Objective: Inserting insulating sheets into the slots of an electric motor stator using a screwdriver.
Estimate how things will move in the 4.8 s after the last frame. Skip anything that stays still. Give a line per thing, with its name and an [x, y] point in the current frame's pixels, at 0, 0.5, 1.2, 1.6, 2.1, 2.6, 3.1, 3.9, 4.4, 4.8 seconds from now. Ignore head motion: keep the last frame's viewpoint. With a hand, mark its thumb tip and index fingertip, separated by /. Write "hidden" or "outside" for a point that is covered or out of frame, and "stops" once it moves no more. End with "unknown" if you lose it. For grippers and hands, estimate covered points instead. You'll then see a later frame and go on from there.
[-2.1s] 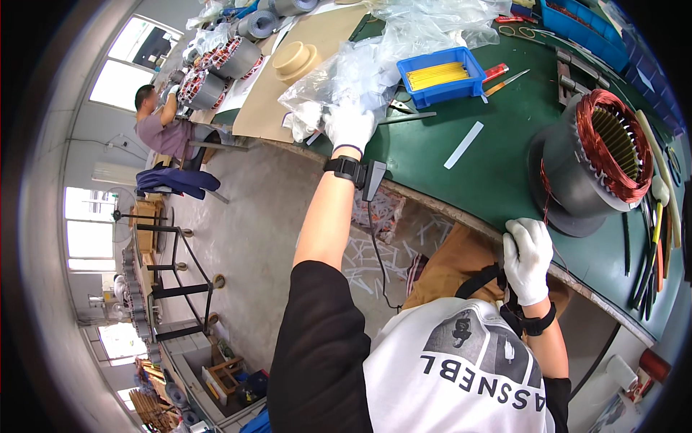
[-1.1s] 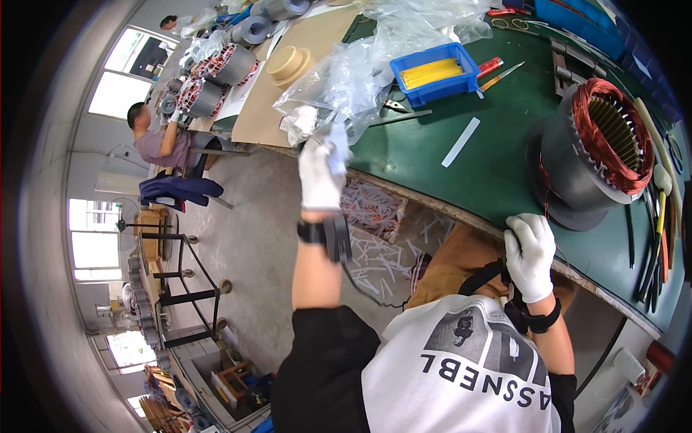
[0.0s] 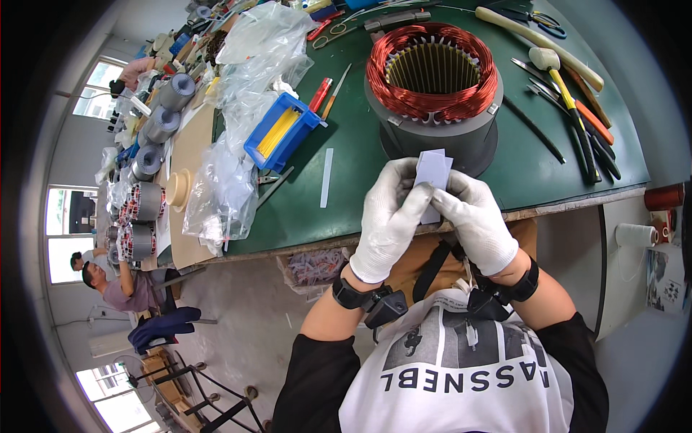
stack of white insulating sheets: [431, 180] [434, 207] [452, 173] [459, 24] [464, 46] [437, 15] [446, 18] [448, 18] [444, 19] [420, 22]
white insulating sheet: hidden hidden hidden [439, 154] [387, 117] [360, 85] [373, 70] [367, 59] [376, 52] hidden
left hand: [424, 185]/[429, 170] [424, 214]/[424, 191] [418, 174]/[423, 160] [431, 143]/[423, 176] [374, 95]/[373, 111] [356, 73]/[357, 66] [349, 77]/[356, 60] [360, 55]/[375, 46] [362, 60]/[380, 44] [362, 50]/[376, 43]
right hand: [427, 194]/[413, 187] [445, 203]/[438, 194] [449, 183]/[433, 180] [461, 32]/[452, 27] [464, 42]/[465, 34] [442, 22]/[433, 27] [450, 23]/[444, 38] [458, 24]/[456, 40] [453, 25]/[452, 34] [439, 31]/[441, 28]

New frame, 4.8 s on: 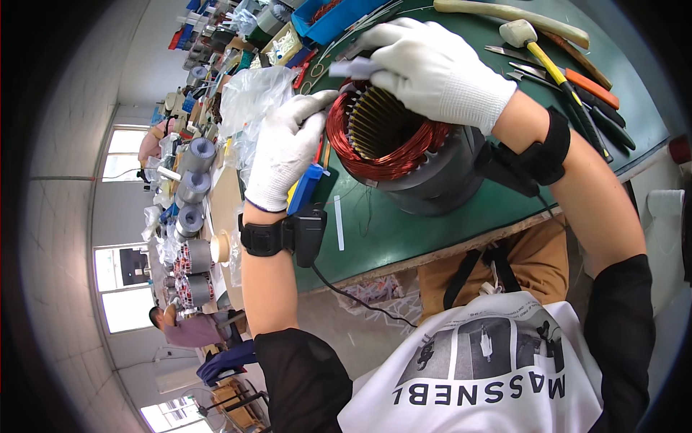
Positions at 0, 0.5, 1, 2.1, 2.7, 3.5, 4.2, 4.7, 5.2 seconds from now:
motor stator with copper windings: [402, 136] [402, 137] [403, 137] [397, 139] [404, 140] [405, 138] [398, 136] [434, 132] [462, 106]
stack of white insulating sheets: [355, 69] [348, 107] [364, 70] [345, 105] [356, 111] [370, 67] [358, 111] [399, 67] [419, 19]
left hand: [320, 115]/[333, 99] [323, 123]/[337, 106] [319, 117]/[332, 98] [336, 94]/[344, 87] [322, 114]/[335, 101] [343, 85]/[347, 79] [332, 96]/[337, 89] [376, 67]/[375, 59] [383, 75]/[373, 75]
right hand: [375, 71]/[380, 64] [364, 104]/[358, 93] [369, 74]/[375, 74] [368, 102]/[358, 90] [377, 105]/[347, 83] [370, 75]/[368, 76] [373, 104]/[355, 89] [409, 61]/[384, 59] [438, 30]/[427, 20]

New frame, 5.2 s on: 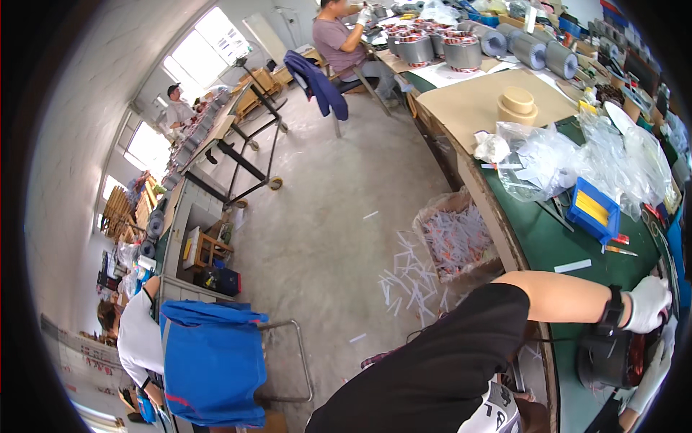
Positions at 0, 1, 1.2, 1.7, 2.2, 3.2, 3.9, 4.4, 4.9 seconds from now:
motor stator with copper windings: [616, 355] [634, 342] stops
stack of white insulating sheets: [669, 330] [602, 432] [600, 422] [590, 399] [663, 350] [660, 344] [661, 333] stops
white insulating sheet: hidden hidden hidden hidden [602, 367] [626, 321] [650, 288] [643, 285] [649, 292]
left hand: [657, 316]/[658, 307] outside [588, 422]/[599, 426] [590, 389]/[608, 391] [598, 346]/[604, 342] [621, 318]/[616, 321] [651, 282]/[654, 281] [647, 278]/[648, 276] [653, 281]/[656, 283]
right hand: [661, 345]/[667, 334] outside/[603, 420] [597, 425]/[594, 410] [593, 398]/[587, 385] unknown

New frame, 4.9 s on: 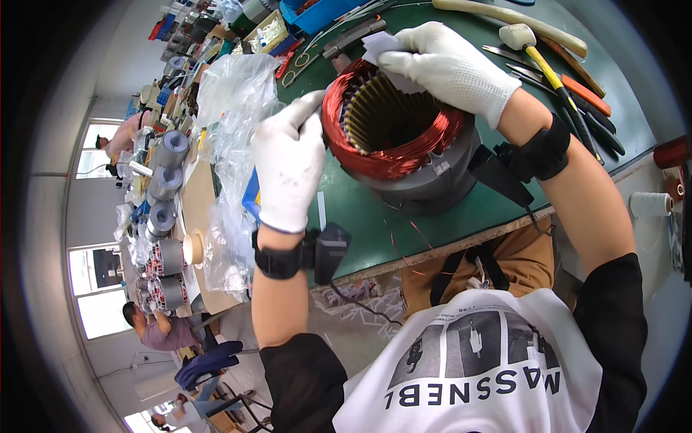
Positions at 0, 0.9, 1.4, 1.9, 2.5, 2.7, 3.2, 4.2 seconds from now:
stack of white insulating sheets: [391, 58] [387, 65] [359, 104] [358, 106] [357, 97] [354, 93] [361, 109] [392, 65]
left hand: [313, 116]/[323, 98] [313, 122]/[326, 92] [313, 112]/[327, 92] [313, 120]/[324, 101] [308, 115]/[320, 98] [305, 111]/[319, 93] [316, 119]/[322, 99] [313, 88]/[319, 82]
right hand: [381, 60]/[390, 72] [378, 69]/[381, 75] [364, 99]/[366, 91] [363, 102]/[372, 93] [362, 96]/[363, 86] [368, 103]/[384, 99] [376, 112]/[366, 93] [370, 65]/[381, 85]

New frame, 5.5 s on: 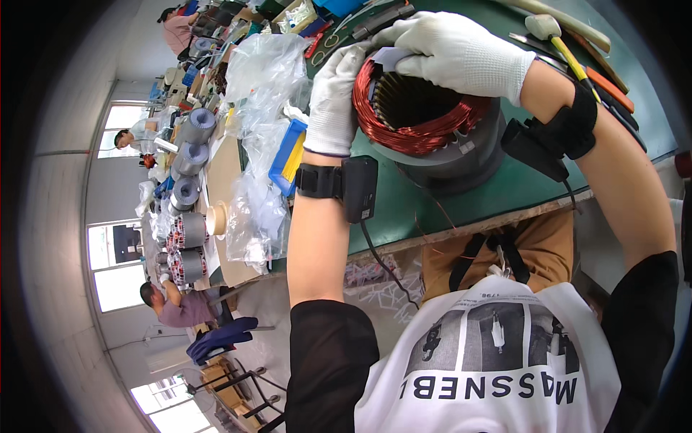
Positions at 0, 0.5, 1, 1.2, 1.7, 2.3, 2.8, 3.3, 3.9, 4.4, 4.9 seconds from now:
motor stator with copper windings: [427, 117] [431, 117] [431, 117] [444, 103] [440, 106] [450, 98] [445, 104] [430, 112] [423, 117] stops
stack of white insulating sheets: [391, 57] [404, 39] [399, 40] [425, 20] [443, 35] [436, 28] [444, 35] [419, 45] [373, 54] [372, 90] [381, 71]
white insulating sheet: hidden hidden [319, 67] [357, 116] [355, 92] [405, 162] [356, 101] [356, 95] hidden hidden hidden
left hand: [356, 50]/[367, 47] [373, 29]/[382, 28] [312, 64]/[311, 57] [342, 115]/[348, 102] [351, 100]/[355, 90] [382, 149]/[386, 148] [357, 110]/[363, 106] [347, 104]/[354, 85] [337, 96]/[350, 75] [338, 105]/[343, 88] [337, 73]/[341, 60]
right hand: [393, 64]/[390, 52] [394, 21]/[383, 38] [393, 33]/[390, 38] [419, 20]/[422, 22] [429, 38]/[435, 42] [428, 26]/[428, 33] [437, 34]/[438, 35] [411, 43]/[415, 45] [387, 52]/[382, 40] [382, 88]/[376, 74] [396, 74]/[405, 63]

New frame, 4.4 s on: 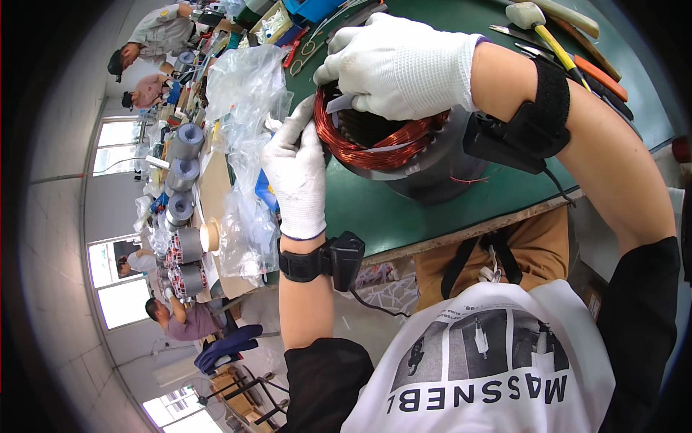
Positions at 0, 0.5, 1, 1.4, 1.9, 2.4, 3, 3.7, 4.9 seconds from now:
motor stator with copper windings: [398, 128] [402, 128] [408, 129] [404, 117] [410, 114] [422, 107] [413, 105] [378, 127] [427, 119]
stack of white insulating sheets: [342, 103] [348, 83] [372, 77] [360, 16] [412, 37] [424, 23] [395, 18] [495, 197] [370, 56]
white insulating sheet: hidden hidden hidden [331, 105] [321, 217] [360, 173] [399, 149] [437, 141] hidden
left hand: [311, 121]/[314, 102] [304, 89]/[308, 74] [321, 73]/[328, 63] [295, 107]/[305, 93] [318, 217]/[311, 207] [355, 185]/[342, 166] [404, 153]/[392, 140] [438, 198]/[419, 159] [336, 44]/[351, 40]
right hand: [352, 100]/[346, 85] [363, 84]/[374, 71] [368, 89]/[379, 79] [355, 26]/[364, 26] [403, 39]/[415, 47] [416, 27]/[426, 28] [388, 26]/[399, 26] [485, 201]/[481, 214] [486, 65]/[488, 70]

